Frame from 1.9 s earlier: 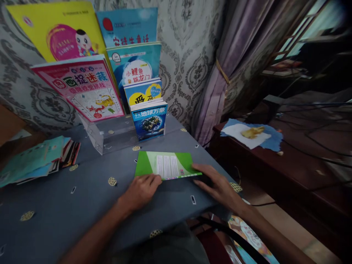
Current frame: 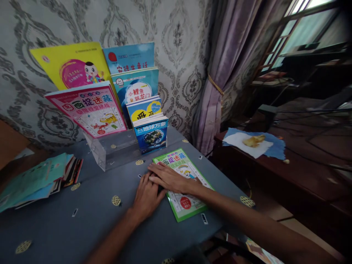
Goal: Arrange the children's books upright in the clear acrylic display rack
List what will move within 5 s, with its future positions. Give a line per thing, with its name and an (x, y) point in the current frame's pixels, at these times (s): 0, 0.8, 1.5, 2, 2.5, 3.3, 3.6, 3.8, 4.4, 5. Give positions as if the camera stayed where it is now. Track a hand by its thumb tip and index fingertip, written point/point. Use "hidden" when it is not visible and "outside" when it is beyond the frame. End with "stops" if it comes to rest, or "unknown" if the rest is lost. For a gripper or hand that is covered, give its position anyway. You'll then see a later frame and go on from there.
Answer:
left hand: (165, 188)/(162, 175) (165, 188)/(163, 174) (170, 179)/(167, 164) (170, 178)/(166, 163) (169, 178)/(166, 164) (169, 178)/(166, 163) (182, 201)/(178, 179) (179, 195)/(178, 177) (166, 174)/(163, 163) (166, 174)/(163, 163)
right hand: (149, 179)/(145, 169) (166, 165)/(164, 156) (181, 158)/(174, 152) (191, 173)/(183, 165) (193, 187)/(182, 175) (188, 190)/(187, 172) (189, 189)/(188, 175) (189, 189)/(187, 174) (188, 187)/(186, 174) (175, 160)/(174, 152)

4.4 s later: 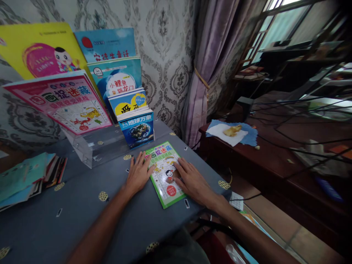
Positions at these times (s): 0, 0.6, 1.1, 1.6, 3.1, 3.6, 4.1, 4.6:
right hand: (174, 176)/(172, 164) (162, 152)/(161, 145) (163, 152)/(162, 144) (163, 152)/(161, 144) (166, 148)/(162, 142) (169, 142)/(167, 139) (167, 144)/(166, 143) (169, 142)/(165, 144)

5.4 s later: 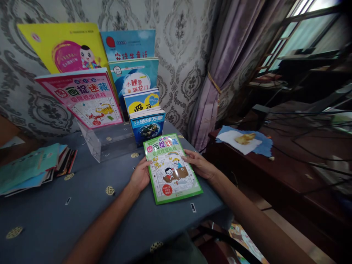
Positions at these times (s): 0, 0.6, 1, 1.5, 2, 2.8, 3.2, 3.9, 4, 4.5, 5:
green children's picture puzzle book: (171, 168) (171, 167) (170, 168) (166, 175) (167, 176) stops
left hand: (153, 162)/(154, 151) (153, 161)/(154, 153) (154, 162)/(154, 153) (155, 166)/(152, 156) (156, 164)/(156, 157) (170, 155)/(177, 152) (171, 156)/(178, 150) (184, 195)/(196, 195) (185, 206)/(200, 206) (185, 211)/(195, 206) (166, 197)/(174, 190)

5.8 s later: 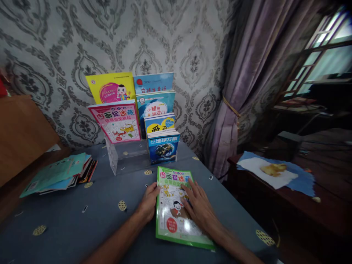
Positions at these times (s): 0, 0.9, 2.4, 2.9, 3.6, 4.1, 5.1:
green children's picture puzzle book: (179, 204) (148, 174) (112, 134) (111, 117) (115, 117) (118, 119) (120, 120)
left hand: (163, 184)/(163, 182) (131, 172)/(136, 164) (93, 142)/(96, 139) (91, 125)/(95, 124) (95, 121)/(99, 122) (99, 122)/(100, 126) (103, 124)/(106, 126)
right hand: (183, 197)/(180, 186) (169, 176)/(168, 177) (135, 135)/(135, 137) (135, 118)/(134, 119) (136, 117)/(136, 119) (136, 120)/(133, 115) (131, 129)/(131, 117)

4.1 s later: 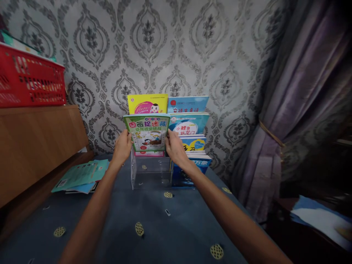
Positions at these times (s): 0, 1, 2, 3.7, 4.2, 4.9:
right hand: (165, 138)/(162, 132) (158, 145)/(158, 133) (155, 150)/(154, 141) (151, 170)/(147, 160) (162, 148)/(166, 134) (161, 136)/(163, 125)

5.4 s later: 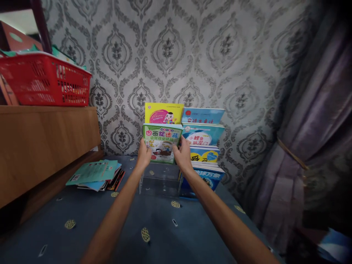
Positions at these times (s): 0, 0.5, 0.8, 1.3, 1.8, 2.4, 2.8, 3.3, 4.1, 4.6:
left hand: (150, 149)/(147, 136) (150, 142)/(149, 137) (147, 131)/(149, 134) (148, 129)/(149, 132) (143, 131)/(145, 120) (142, 125)/(149, 121) (143, 127)/(149, 120) (145, 128)/(148, 119) (146, 131)/(148, 121) (143, 137)/(141, 123)
right hand: (174, 145)/(177, 132) (174, 145)/(177, 133) (174, 141)/(181, 126) (163, 146)/(160, 135) (162, 149)/(158, 139) (162, 150)/(158, 144) (164, 152)/(158, 147) (164, 154)/(158, 149) (164, 159)/(158, 153) (164, 170)/(157, 162)

